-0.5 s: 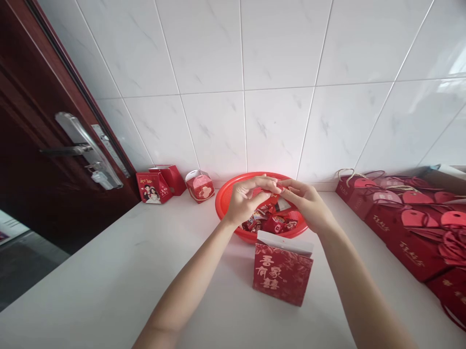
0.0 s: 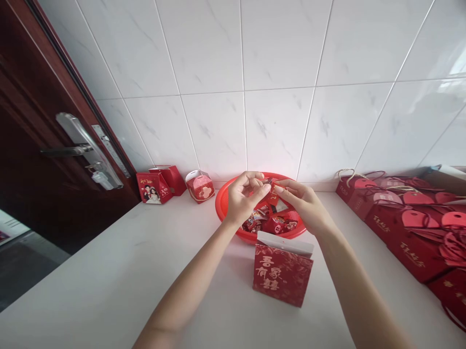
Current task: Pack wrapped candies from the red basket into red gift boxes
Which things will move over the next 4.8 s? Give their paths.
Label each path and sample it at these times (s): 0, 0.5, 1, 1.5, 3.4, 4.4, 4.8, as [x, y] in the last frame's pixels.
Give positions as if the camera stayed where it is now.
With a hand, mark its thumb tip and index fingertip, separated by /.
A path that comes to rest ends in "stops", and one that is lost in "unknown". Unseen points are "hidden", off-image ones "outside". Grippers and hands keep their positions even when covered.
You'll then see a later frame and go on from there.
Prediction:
red floral gift box with Chinese characters: [282, 272] [282, 272] [282, 272] [282, 272] [281, 285] stops
handful of red wrapped candies: [268, 189] [268, 184] [267, 188] [258, 191] [252, 247] [251, 251] [270, 210]
red candy packet with yellow label: hidden hidden hidden [288, 184] [284, 242] [278, 252] [275, 257]
left hand: [271, 185]/[264, 181] [276, 186]/[269, 179] [281, 193]/[274, 179] [263, 185]/[259, 172] [254, 261]/[275, 274] [259, 262]/[277, 273] [277, 207]/[289, 196]
right hand: [274, 186]/[269, 189] [279, 182]/[271, 181] [274, 185]/[265, 180] [285, 183]/[293, 158] [301, 241]/[293, 246] [288, 250]/[281, 247] [279, 216]/[280, 214]

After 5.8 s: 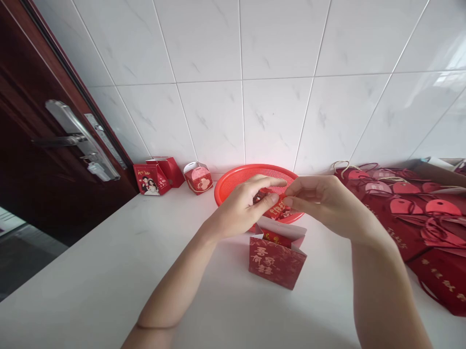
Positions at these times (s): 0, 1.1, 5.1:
left hand: [281, 193]/[289, 183] [280, 179]/[298, 169] [271, 236]/[277, 235]
right hand: [285, 199]/[283, 205] [274, 195]/[269, 191] unknown

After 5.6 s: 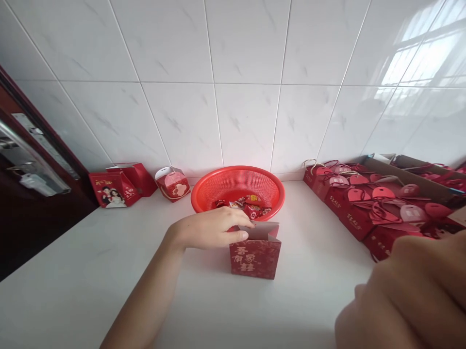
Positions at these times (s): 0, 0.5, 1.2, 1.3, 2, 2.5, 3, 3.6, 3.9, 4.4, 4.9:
red floral gift box with Chinese characters: [255, 255] [254, 255] [258, 226] [257, 222] [262, 223] [263, 230] [264, 229] [262, 228] [263, 230] stops
left hand: [248, 234]/[254, 239] [242, 232]/[259, 239] [245, 190]/[243, 163] [250, 186]/[247, 165] [252, 187]/[251, 169] [254, 190]/[250, 183] [260, 195]/[254, 185] [256, 192]/[259, 180] [258, 194]/[263, 182] [264, 203]/[270, 191] [265, 201]/[270, 192]

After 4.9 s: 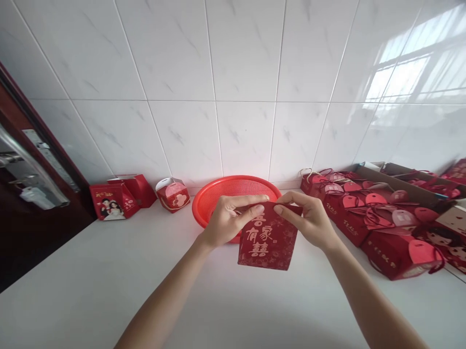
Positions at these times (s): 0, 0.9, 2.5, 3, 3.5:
red floral gift box with Chinese characters: [267, 237] outside hidden hidden hidden
left hand: [266, 208]/[270, 199] outside outside unknown
right hand: [276, 206]/[277, 213] outside unknown

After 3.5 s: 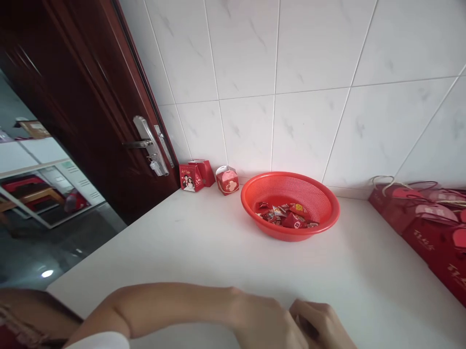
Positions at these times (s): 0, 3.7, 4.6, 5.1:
plain red gift box with oval window: [205, 173] [221, 219] [285, 267] [276, 274]
left hand: outside [231, 196]/[240, 195] [275, 238]/[288, 223] [284, 246]/[268, 248]
right hand: [289, 320]/[300, 337] [288, 296]/[282, 271] [298, 293]/[299, 261] [291, 310]/[289, 267]

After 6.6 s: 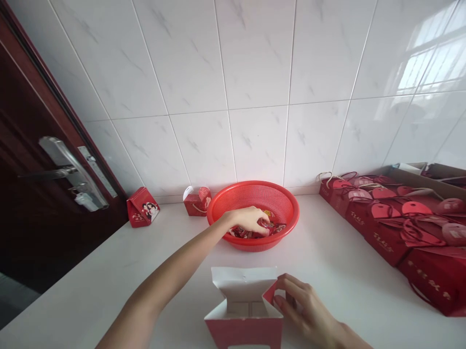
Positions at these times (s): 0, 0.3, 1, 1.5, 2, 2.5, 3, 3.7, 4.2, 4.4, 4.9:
round red plastic basket: [253, 215] [253, 215] [253, 215] [253, 215] [248, 214] [246, 214] [247, 200] [247, 194] stops
left hand: [268, 234]/[269, 228] [262, 223]/[263, 221] [266, 242]/[272, 232] [264, 237]/[267, 233] [263, 241]/[267, 228] [265, 233]/[272, 223] [264, 225]/[268, 220] [241, 216]/[244, 209] [248, 224]/[244, 209] [247, 222]/[247, 208] [247, 217]/[251, 212]
right hand: [278, 294]/[273, 301] [282, 290]/[273, 295] [285, 288]/[280, 299] [284, 285]/[281, 298] [288, 251]/[278, 244] [281, 250]/[271, 253] [268, 242]/[267, 231] [260, 237]/[258, 230] [262, 239]/[257, 229] [263, 237]/[259, 228] [265, 236]/[262, 227]

